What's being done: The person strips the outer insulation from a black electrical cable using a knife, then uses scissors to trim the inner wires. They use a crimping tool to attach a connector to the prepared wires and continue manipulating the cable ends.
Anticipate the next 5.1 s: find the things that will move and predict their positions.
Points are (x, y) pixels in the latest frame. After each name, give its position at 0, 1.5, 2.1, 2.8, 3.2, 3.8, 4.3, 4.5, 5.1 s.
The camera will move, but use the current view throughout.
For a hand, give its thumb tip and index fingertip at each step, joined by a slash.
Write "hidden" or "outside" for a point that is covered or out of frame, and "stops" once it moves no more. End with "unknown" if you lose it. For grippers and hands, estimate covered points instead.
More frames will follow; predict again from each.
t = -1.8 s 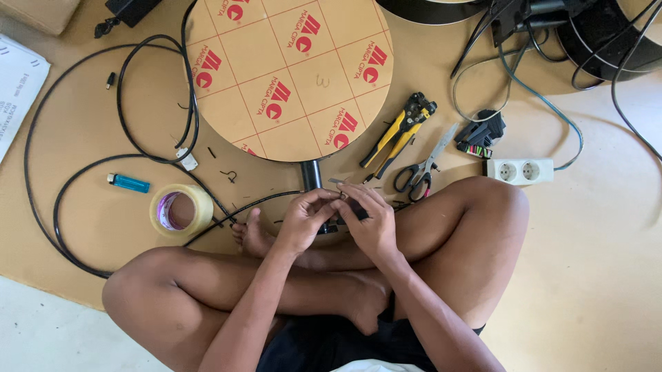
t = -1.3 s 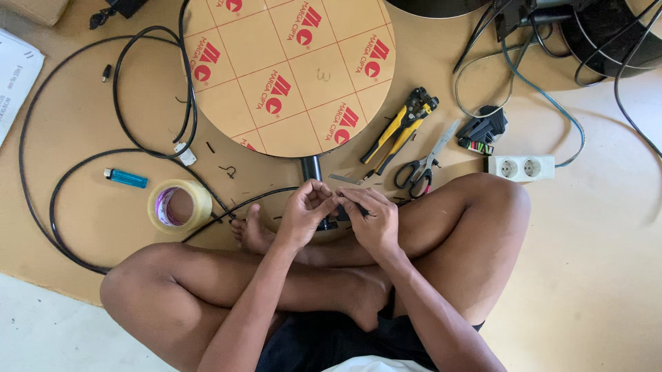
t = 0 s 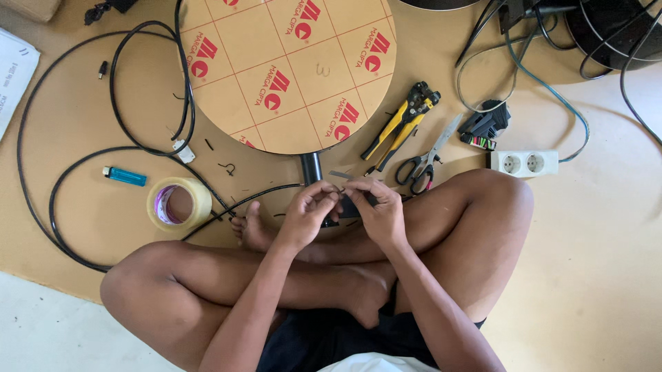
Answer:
right hand: (348, 187)/(345, 187) (350, 186)/(345, 198) (354, 183)/(346, 194) (350, 182)/(342, 193) (346, 189)/(338, 202) (342, 191)/(341, 206) (354, 185)/(350, 188) (373, 175)/(365, 180) (362, 188)/(364, 179)

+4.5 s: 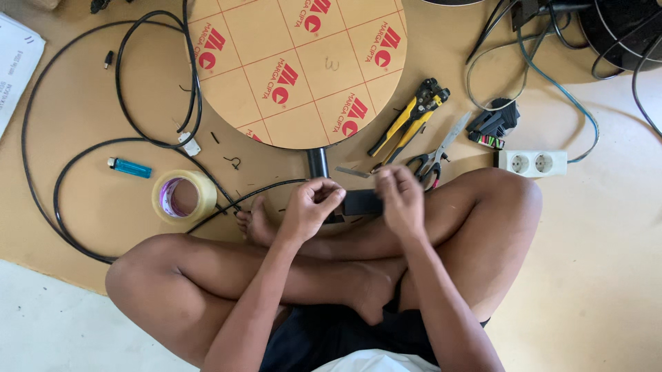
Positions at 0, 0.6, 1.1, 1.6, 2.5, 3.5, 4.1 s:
right hand: (380, 172)/(372, 177) (369, 184)/(371, 175) (349, 189)/(346, 188) (349, 191)/(347, 190) (348, 188)/(348, 187) (350, 199)/(351, 194) (353, 205)/(355, 201)

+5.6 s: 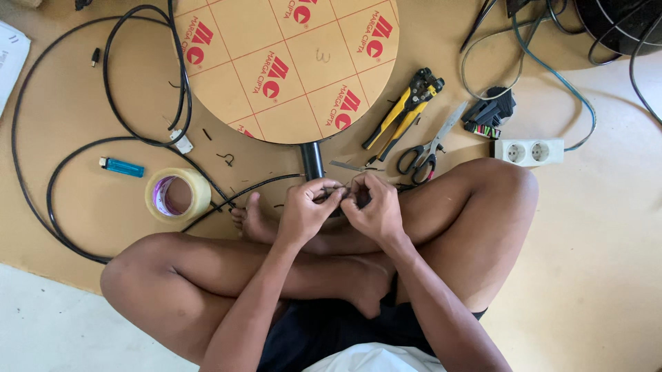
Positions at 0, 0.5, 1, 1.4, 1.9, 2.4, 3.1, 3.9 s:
left hand: (344, 194)/(344, 185) (340, 192)/(343, 190) (327, 186)/(331, 186) (337, 193)/(338, 194) (339, 198)/(343, 198) (344, 204)/(344, 205) (340, 201)/(343, 200) (334, 192)/(337, 191)
right hand: (350, 197)/(352, 195) (352, 194)/(354, 192) (359, 181)/(358, 177) (349, 184)/(341, 187) (346, 198)/(342, 197) (347, 205)/(346, 206) (348, 204)/(347, 202) (353, 190)/(357, 192)

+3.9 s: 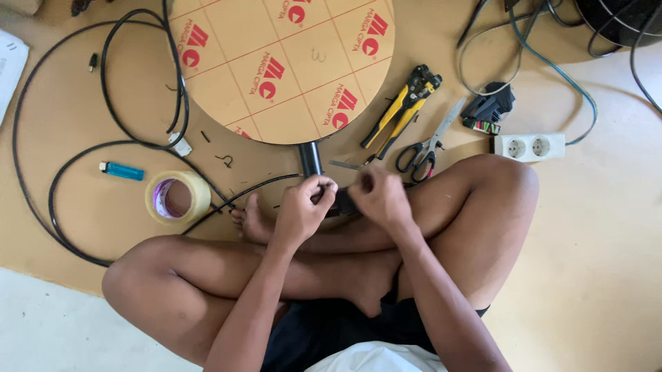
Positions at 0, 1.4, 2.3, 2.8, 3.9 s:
long black electrical cable: (74, 158) (68, 158) (80, 156) (90, 156) (112, 144)
black power adapter with thin cord: (348, 203) (362, 186) (349, 191) stops
left hand: (333, 190)/(336, 189) (273, 166)/(278, 162) (304, 164)/(303, 159) (307, 171)/(311, 161) (321, 169)/(327, 160)
right hand: (352, 188)/(356, 189) (396, 158)/(395, 162) (347, 172)/(348, 170) (446, 144)/(448, 132) (487, 118)/(497, 123)

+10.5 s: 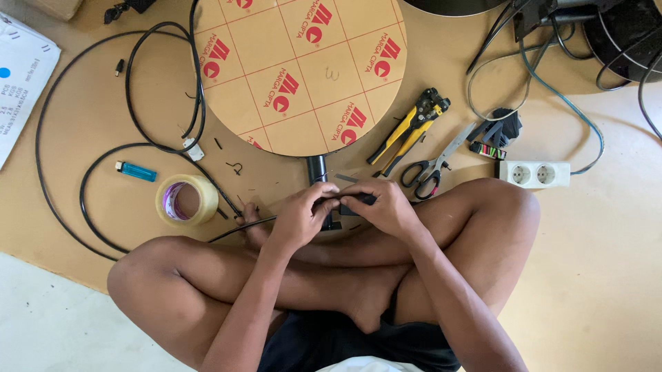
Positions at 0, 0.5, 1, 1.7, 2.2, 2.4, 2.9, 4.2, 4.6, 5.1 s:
black power adapter with thin cord: (351, 208) (351, 208) (351, 208) (351, 208) (351, 208) (351, 208) (351, 208) (352, 198) (352, 193) (356, 187)
black heat-shrink tube piece: (354, 195) (350, 180) (345, 183) (336, 193) (332, 196) (331, 198) hidden hidden hidden hidden
left hand: (335, 199)/(338, 187) (325, 194)/(332, 171) (324, 200)/(329, 170) (329, 218)/(331, 164) (330, 220)/(337, 171) (333, 209)/(341, 175) (286, 174)/(292, 173) (311, 182)/(300, 192) (312, 178)/(299, 190) (305, 173)/(294, 188)
right hand: (343, 197)/(336, 190) (351, 179)/(350, 172) (344, 183)/(344, 177) (323, 198)/(323, 188) (318, 206)/(318, 195) (319, 202)/(317, 195) (343, 178)/(338, 171) (347, 212)/(351, 182) (346, 198)/(344, 169) (356, 176)/(349, 173)

